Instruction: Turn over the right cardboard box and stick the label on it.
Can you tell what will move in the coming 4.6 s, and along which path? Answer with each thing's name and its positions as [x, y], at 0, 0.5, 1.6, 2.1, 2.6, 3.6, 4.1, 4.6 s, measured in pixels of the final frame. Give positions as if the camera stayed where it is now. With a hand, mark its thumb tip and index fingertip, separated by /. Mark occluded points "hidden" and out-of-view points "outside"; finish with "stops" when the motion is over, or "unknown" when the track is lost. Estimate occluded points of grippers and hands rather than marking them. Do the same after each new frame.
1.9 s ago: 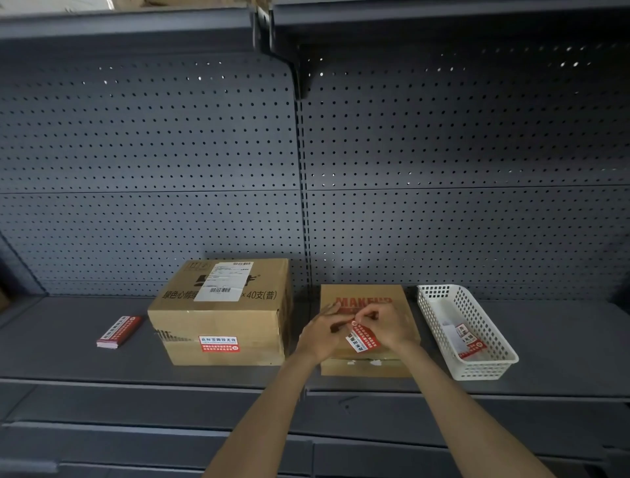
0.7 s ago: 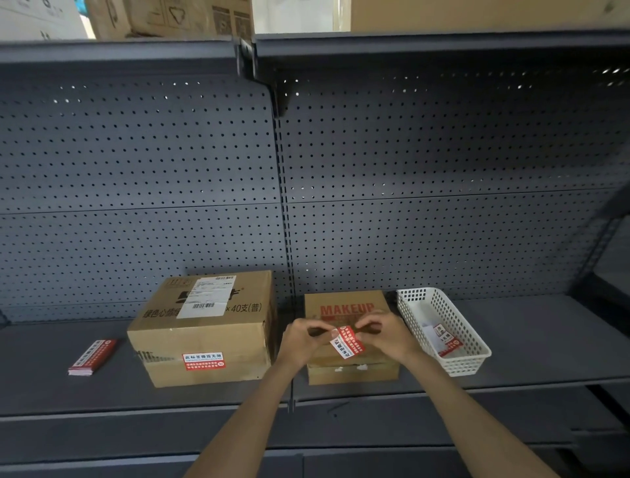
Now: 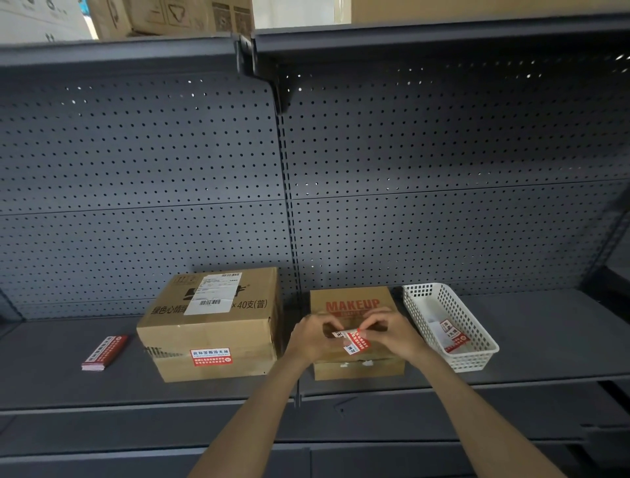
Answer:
red and white label sticker: [353, 341] [352, 345] [354, 345] [352, 345] [353, 342] [356, 346] [349, 329] [349, 324]
left hand: [352, 344]/[344, 330] [348, 347]/[344, 336] [348, 345]/[343, 341] [348, 353]/[344, 345] [349, 342]/[342, 332] [349, 337]/[344, 338] [343, 320]/[341, 326] [339, 322]/[337, 322]
right hand: [358, 337]/[359, 332] [360, 344]/[360, 340] [360, 343]/[361, 342] [361, 348]/[363, 348] [364, 333]/[361, 341] [366, 324]/[363, 339] [358, 336]/[355, 323] [359, 330]/[359, 323]

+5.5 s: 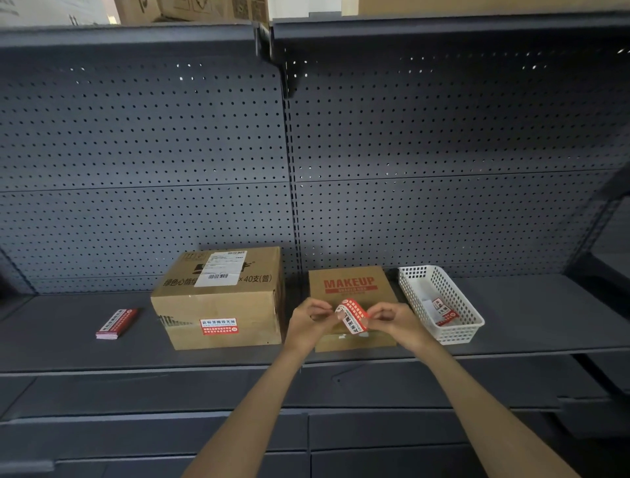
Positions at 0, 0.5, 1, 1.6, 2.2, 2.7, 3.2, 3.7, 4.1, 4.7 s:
red and white label sticker: [352, 316] [355, 332] [360, 351] [355, 346] [358, 339] [360, 339] [358, 338] [357, 333] [354, 331] [353, 330]
left hand: [346, 317]/[332, 311] [349, 331]/[346, 326] [358, 346]/[357, 336] [348, 339]/[340, 314] [346, 336]/[347, 305] [346, 331]/[346, 294] [345, 332]/[342, 294] [342, 331]/[342, 295] [341, 327]/[341, 295] [329, 320]/[338, 288]
right hand: [361, 324]/[363, 321] [354, 337]/[360, 341] [366, 345]/[365, 341] [369, 341]/[373, 341] [369, 334]/[375, 332] [369, 332]/[374, 332] [367, 332]/[372, 329] [368, 333]/[375, 331] [367, 330]/[378, 327] [368, 324]/[373, 293]

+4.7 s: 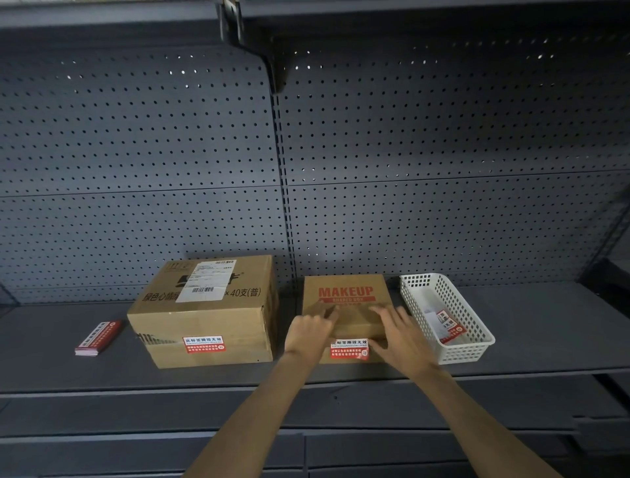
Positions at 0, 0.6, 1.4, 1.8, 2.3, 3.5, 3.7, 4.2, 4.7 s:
small brown MAKEUP cardboard box: [348, 317] [348, 317] [348, 317] [348, 317] [348, 317] [345, 319] [350, 302] [346, 316] [347, 323]
left hand: [324, 338]/[334, 302] [338, 343]/[337, 308] [352, 353]/[334, 317] [327, 362]/[329, 319] [331, 366]/[331, 322] [331, 309]/[307, 311] [324, 321]/[309, 310] [315, 297]/[308, 309] [319, 315]/[305, 321]
right hand: [366, 343]/[372, 308] [368, 344]/[366, 307] [348, 358]/[366, 314] [363, 364]/[366, 307] [356, 360]/[366, 310] [376, 306]/[379, 309] [386, 313]/[387, 306] [389, 293]/[386, 301] [381, 365]/[386, 342]

